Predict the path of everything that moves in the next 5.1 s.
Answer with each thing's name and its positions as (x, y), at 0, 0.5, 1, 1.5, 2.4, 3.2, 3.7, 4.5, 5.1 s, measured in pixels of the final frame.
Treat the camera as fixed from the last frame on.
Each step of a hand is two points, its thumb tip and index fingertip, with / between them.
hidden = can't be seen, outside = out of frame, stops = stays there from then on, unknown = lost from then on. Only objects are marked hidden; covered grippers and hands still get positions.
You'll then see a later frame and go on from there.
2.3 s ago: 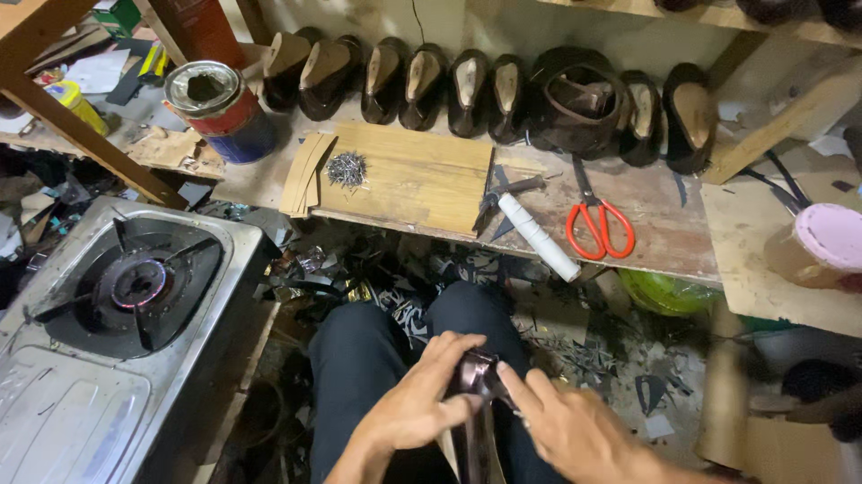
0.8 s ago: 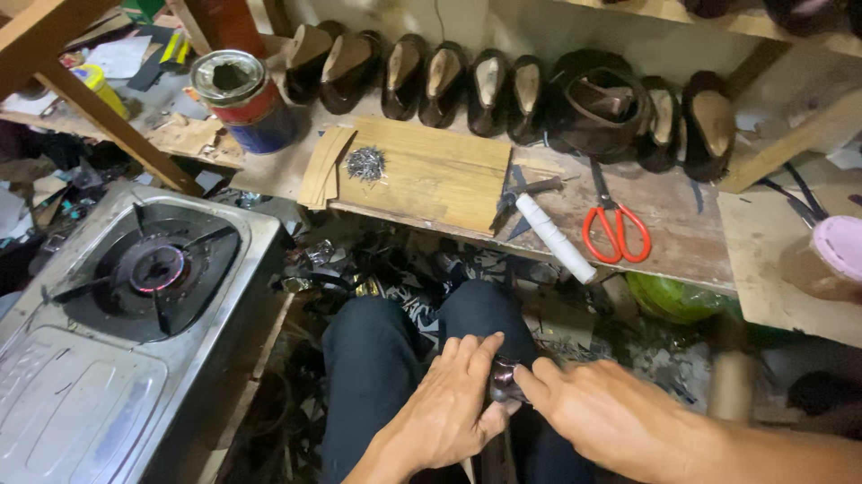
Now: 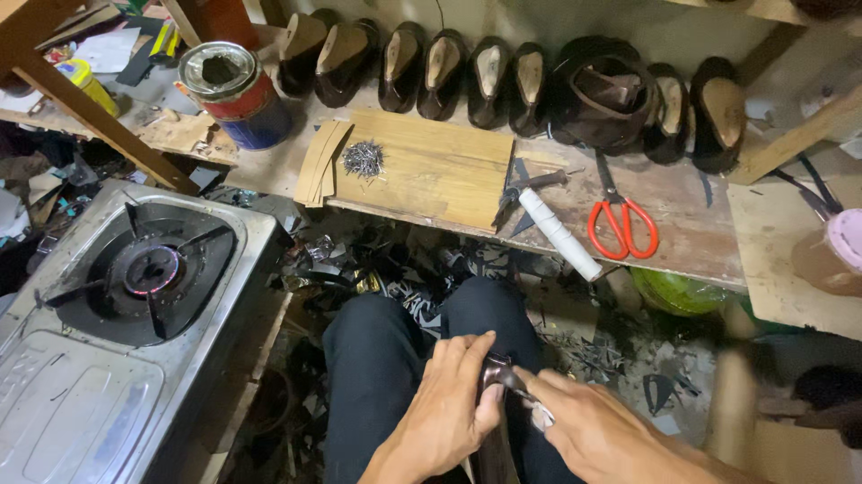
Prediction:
dark brown shoe with tan sole: (494, 430) (480, 428) (485, 433) (485, 435) (477, 446) (459, 433) (455, 428) (434, 418) (421, 415)
pincers with white-wrapped handles: (533, 406) (512, 412) (509, 420) (504, 423) (500, 433) (498, 411) (507, 407) (518, 402) (523, 397)
left hand: (497, 393)/(485, 334) (472, 379)/(475, 344) (473, 382)/(474, 355) (475, 380)/(476, 357) (468, 384)/(471, 371) (420, 363)/(446, 368) (414, 353)/(439, 362) (394, 357)/(419, 361) (392, 374)/(414, 366)
right hand: (549, 429)/(521, 375) (513, 420)/(504, 369) (506, 426)/(504, 371) (505, 435)/(502, 376) (500, 444)/(497, 395) (501, 432)/(502, 413) (501, 438)/(508, 425) (499, 399)/(498, 386) (496, 388)/(495, 373)

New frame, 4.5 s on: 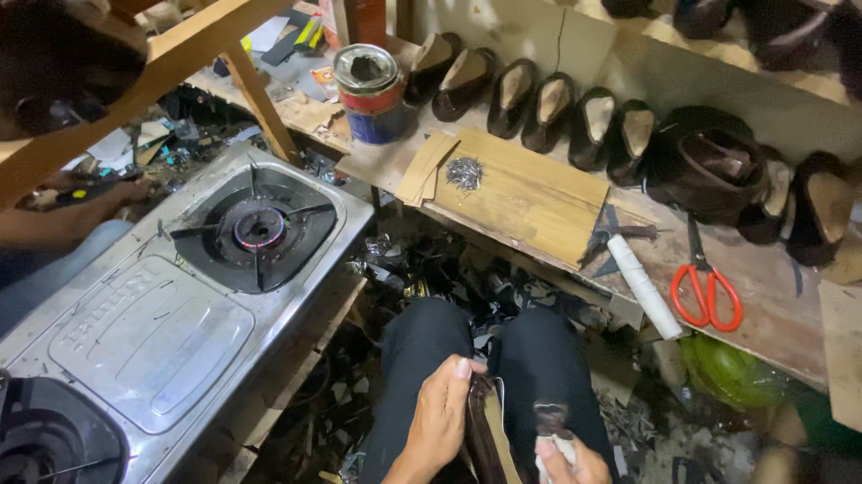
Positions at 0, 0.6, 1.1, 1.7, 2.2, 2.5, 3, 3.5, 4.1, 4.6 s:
dark brown shoe with tan sole: (486, 432) (477, 424) (466, 428) (464, 431) (456, 419) (447, 363) (473, 388) (473, 370) (477, 373) (474, 380)
pincers with white-wrapped handles: (555, 442) (552, 435) (543, 444) (540, 447) (564, 445) (562, 422) (526, 453) (502, 436) (489, 446) (477, 464)
left hand: (460, 362)/(478, 373) (457, 378)/(476, 376) (449, 387)/(466, 382) (447, 387)/(464, 381) (470, 434)/(461, 373) (457, 408)/(420, 340) (483, 447)/(466, 391) (447, 409)/(444, 355) (443, 395)/(445, 359) (443, 415)/(449, 382)
right hand: (536, 434)/(535, 421) (538, 422)/(537, 407) (537, 437)/(534, 421) (526, 437)/(528, 427) (554, 431)/(564, 406) (558, 447)/(543, 401) (525, 469)/(506, 457) (492, 439)/(482, 384) (477, 449)/(472, 387) (468, 466)/(469, 411)

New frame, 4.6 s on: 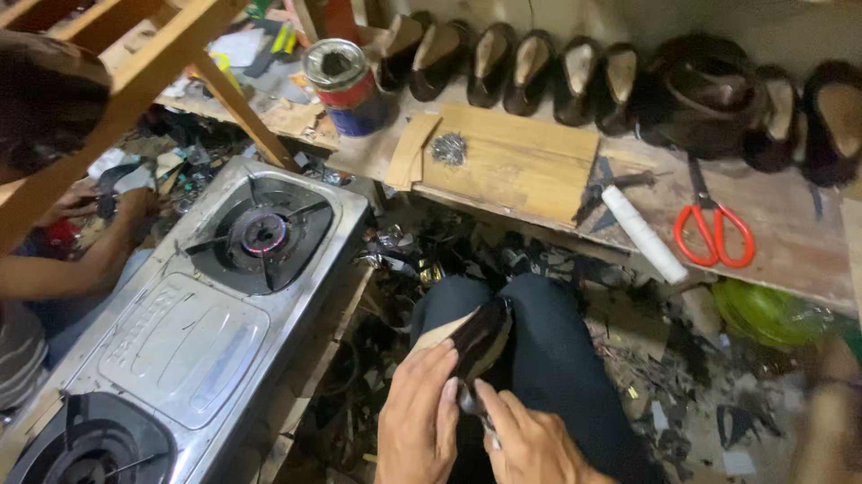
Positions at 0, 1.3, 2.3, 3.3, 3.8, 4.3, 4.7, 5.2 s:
dark brown shoe with tan sole: (474, 346) (516, 337) (520, 344) (522, 347) (526, 345) (527, 343) (530, 341) (524, 335)
pincers with white-wrapped handles: (486, 423) (535, 444) stops
hammer with white-wrapped handle: (636, 226) (636, 226) (548, 397) (535, 408) (530, 408) (536, 402) (534, 404) (586, 422)
left hand: (449, 382)/(450, 350) (487, 383)/(466, 321) (490, 385)/(460, 325) (492, 389)/(457, 331) (486, 386)/(461, 330) (490, 383)/(462, 326) (487, 381)/(459, 318) (492, 371)/(457, 315)
right hand: (487, 431)/(483, 379) (609, 332)/(604, 305) (536, 393)/(543, 367) (524, 413)/(523, 373) (520, 401)/(519, 364) (517, 399)/(517, 366) (515, 403)/(517, 372) (560, 420)/(551, 385)

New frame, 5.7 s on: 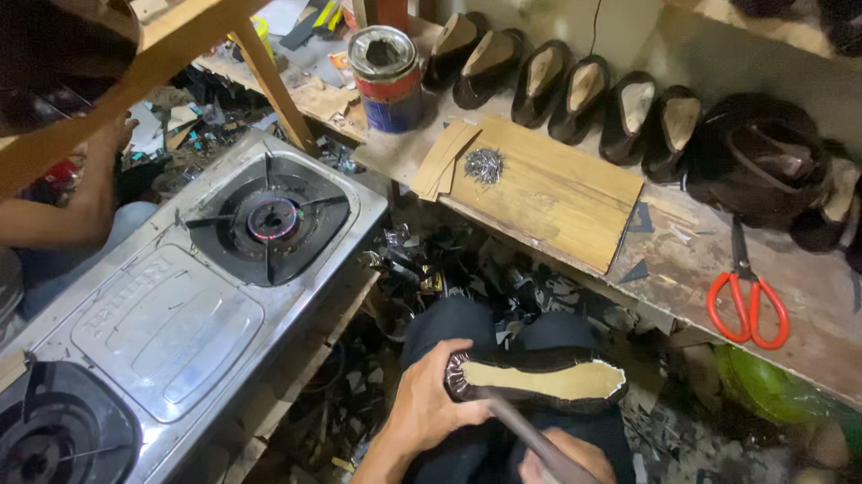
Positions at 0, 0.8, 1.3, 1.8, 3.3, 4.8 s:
hammer with white-wrapped handle: (563, 467) (542, 455) (544, 438) (599, 482) (606, 473) (603, 455)
right hand: (520, 449)/(521, 416) (522, 443)/(525, 412) (521, 434)/(527, 405) (547, 454)/(556, 429) (578, 478)/(587, 454) (583, 460)/(581, 437)

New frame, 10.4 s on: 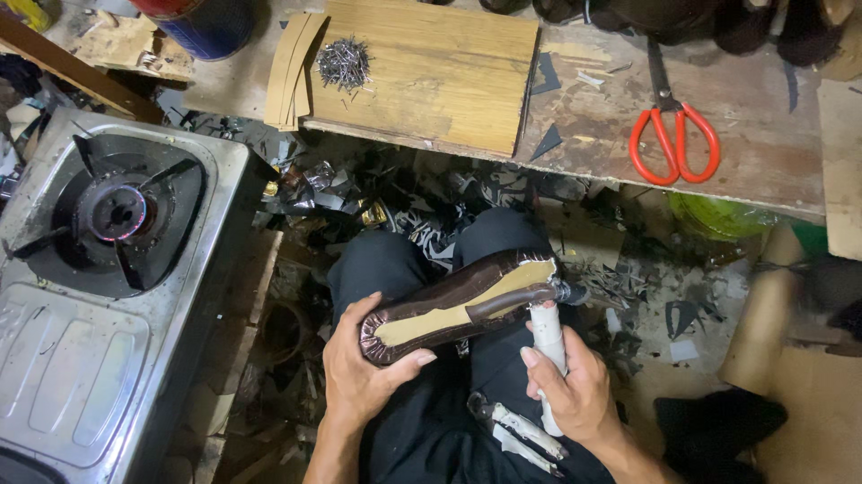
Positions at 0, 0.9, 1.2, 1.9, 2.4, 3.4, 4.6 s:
dark brown shoe with tan sole: (459, 308) (458, 310) (457, 309) (456, 306) (456, 309) (463, 305) (475, 292)
hammer with white-wrapped handle: (548, 346) (549, 346) (548, 346) (547, 344) (547, 346) (530, 353) (546, 318)
left hand: (429, 357)/(373, 296) (429, 359)/(375, 296) (429, 359)/(373, 298) (425, 356)/(372, 296) (425, 359)/(371, 299) (430, 352)/(375, 294) (268, 323)/(255, 297)
right hand: (529, 352)/(528, 331) (530, 354)/(528, 331) (529, 353)/(530, 330) (528, 352)/(530, 331) (528, 354)/(529, 333) (538, 383)/(548, 351) (528, 333)/(541, 297)

